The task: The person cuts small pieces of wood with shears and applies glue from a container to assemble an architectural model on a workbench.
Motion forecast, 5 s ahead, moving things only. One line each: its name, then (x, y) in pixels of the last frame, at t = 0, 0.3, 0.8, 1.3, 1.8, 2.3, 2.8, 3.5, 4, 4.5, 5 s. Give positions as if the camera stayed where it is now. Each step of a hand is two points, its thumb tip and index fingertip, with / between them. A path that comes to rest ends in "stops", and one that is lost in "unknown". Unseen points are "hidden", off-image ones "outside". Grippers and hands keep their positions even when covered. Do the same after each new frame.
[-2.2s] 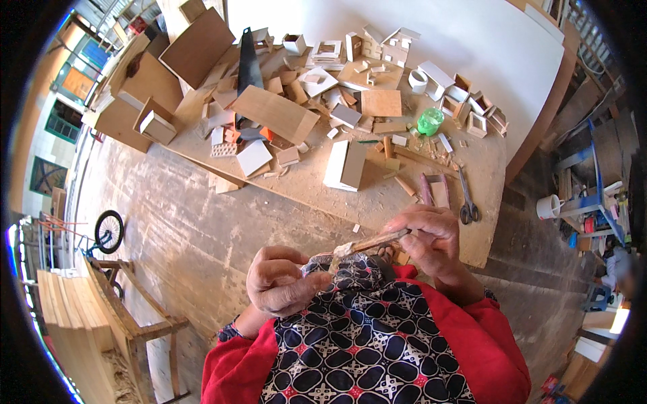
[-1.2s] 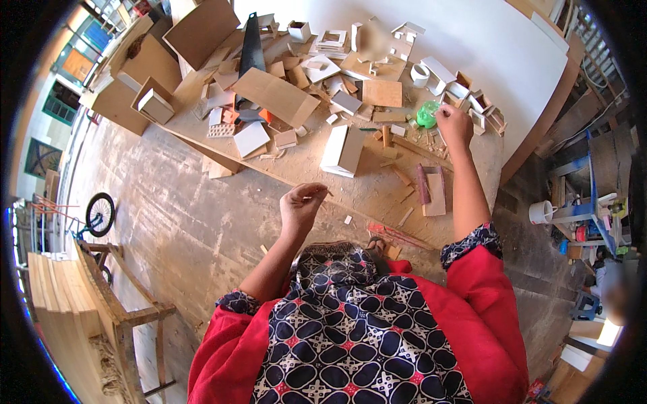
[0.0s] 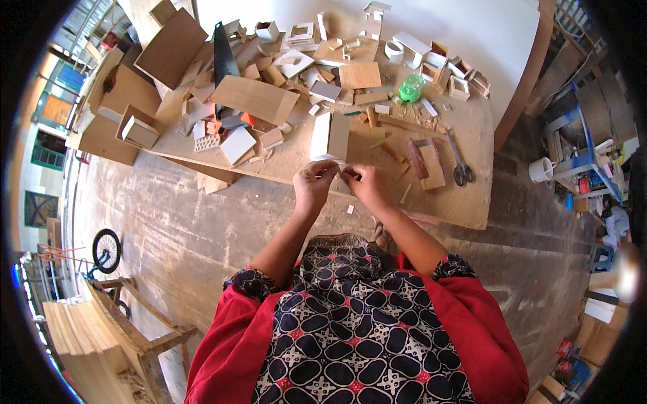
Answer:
left hand: (334, 168)/(332, 165) (327, 170)/(326, 165) (333, 185)/(335, 168) (333, 183)/(336, 163) (332, 182)/(336, 163) (330, 180)/(334, 163) (330, 181)/(335, 164) (328, 181)/(331, 164) (315, 196)/(316, 192) (339, 210)/(336, 210) (352, 192)/(352, 188)
right hand: (343, 175)/(345, 172) (343, 172)/(345, 168) (340, 169)/(343, 168) (343, 168)/(347, 167) (345, 174)/(345, 165) (343, 178)/(342, 167) (342, 179)/(341, 166) (342, 178)/(341, 167) (413, 145)/(416, 145) (387, 152)/(387, 147) (377, 144)/(377, 143)

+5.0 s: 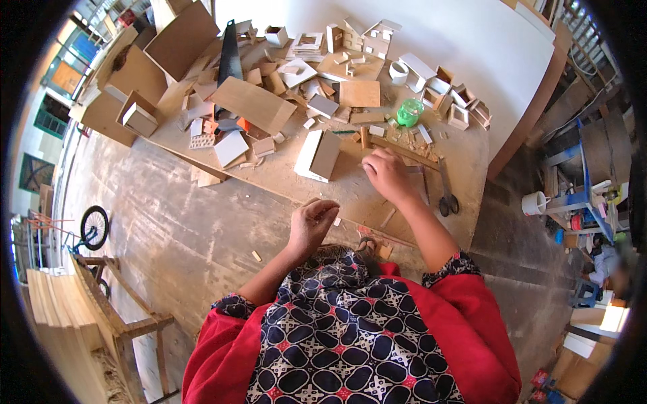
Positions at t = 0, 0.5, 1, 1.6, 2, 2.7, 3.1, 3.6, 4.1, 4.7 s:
wooden glue applicator stick: (411, 108) (411, 108) (411, 108) (413, 108) (415, 102) (349, 206) (340, 213) (421, 106) (406, 107) (406, 107)
thin small wood strip: hidden (351, 214) (336, 216) (320, 211) (310, 214) (323, 221) (317, 221) (295, 203) (307, 189) (320, 180)
left hand: (335, 211)/(335, 206) (348, 207)/(350, 210) (330, 209)/(329, 209) (313, 211)/(310, 207) (304, 218)/(300, 216) (313, 229)/(310, 231) (308, 230)/(305, 230) (290, 206)/(289, 203) (300, 189)/(299, 185) (309, 180)/(310, 176)
right hand: (367, 165)/(367, 164) (355, 218)/(356, 206) (424, 163)/(424, 154) (417, 110)/(418, 110) (438, 109)/(436, 103) (383, 209)/(378, 200) (377, 215)/(372, 205) (428, 114)/(429, 109) (401, 114)/(406, 102) (332, 190)/(346, 180)

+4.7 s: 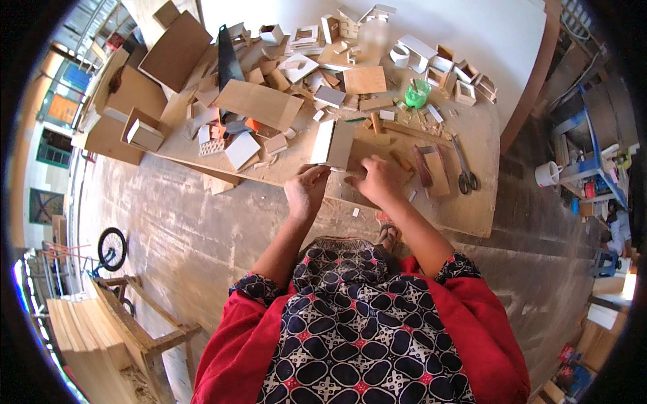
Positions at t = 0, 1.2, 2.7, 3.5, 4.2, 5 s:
left hand: (325, 173)/(326, 168) (327, 177)/(327, 168) (327, 183)/(331, 170) (326, 182)/(328, 171) (325, 185)/(327, 174) (333, 210)/(334, 198)
right hand: (349, 180)/(363, 168) (335, 171)/(355, 169) (337, 174)/(355, 167) (336, 171)/(354, 164) (337, 174)/(354, 166) (399, 173)/(400, 171)

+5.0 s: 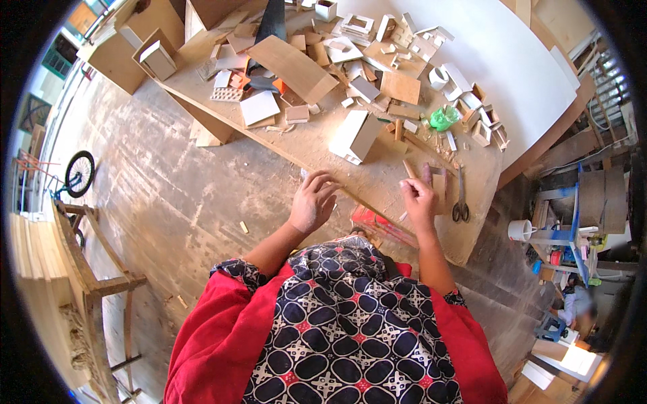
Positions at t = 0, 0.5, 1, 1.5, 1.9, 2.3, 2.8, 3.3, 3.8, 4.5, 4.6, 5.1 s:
black-handled shears: (461, 199) (461, 199) (461, 199) (461, 199) (461, 199) (461, 199) (461, 199) (459, 197) (458, 205) (392, 225) stops
small flat rectangular wood piece: (399, 147) (399, 147) (399, 147) (399, 147) (399, 147) (398, 154) (382, 205) (370, 197) (366, 190) (371, 195) stops
left hand: (332, 197)/(338, 186) (340, 209)/(341, 206) (346, 215)/(342, 212) (355, 209)/(352, 206) (373, 213)/(371, 209) (375, 198)/(375, 189) (381, 206)/(382, 209) (367, 197)/(366, 198) (365, 194)/(364, 191) (369, 197)/(368, 198) (369, 198)/(368, 200) (372, 202)/(370, 205)
right hand: (405, 183)/(406, 181) (450, 162)/(449, 160) (414, 168)/(415, 158) (406, 190)/(410, 184) (396, 154)/(402, 151) (403, 154)/(402, 153) (451, 200)/(456, 194) (455, 211)/(464, 204) (454, 221)/(463, 209) (383, 253)/(393, 236) stops

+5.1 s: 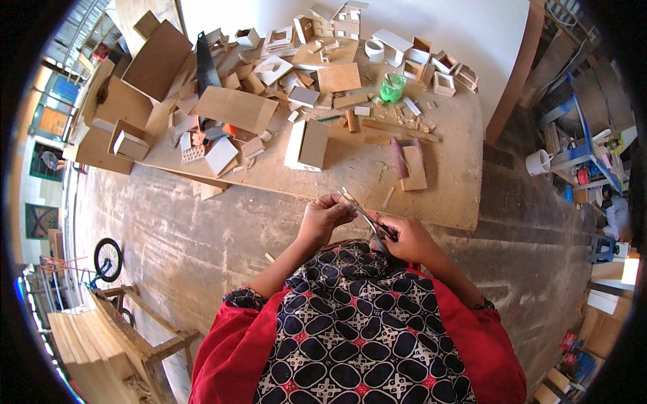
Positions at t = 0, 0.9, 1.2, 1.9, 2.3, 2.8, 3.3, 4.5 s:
black-handled shears: (368, 219) (383, 196) (388, 192) stops
small flat rectangular wood piece: (346, 197) (358, 179) (362, 177) stops
left hand: (347, 202)/(346, 205) (359, 180)/(360, 184) (364, 178)/(365, 182) stops
right hand: (371, 244)/(380, 229) (380, 223)/(384, 213) (383, 218)/(387, 210) (379, 216)/(382, 211) (377, 214)/(382, 209) (376, 213)/(380, 207) stops

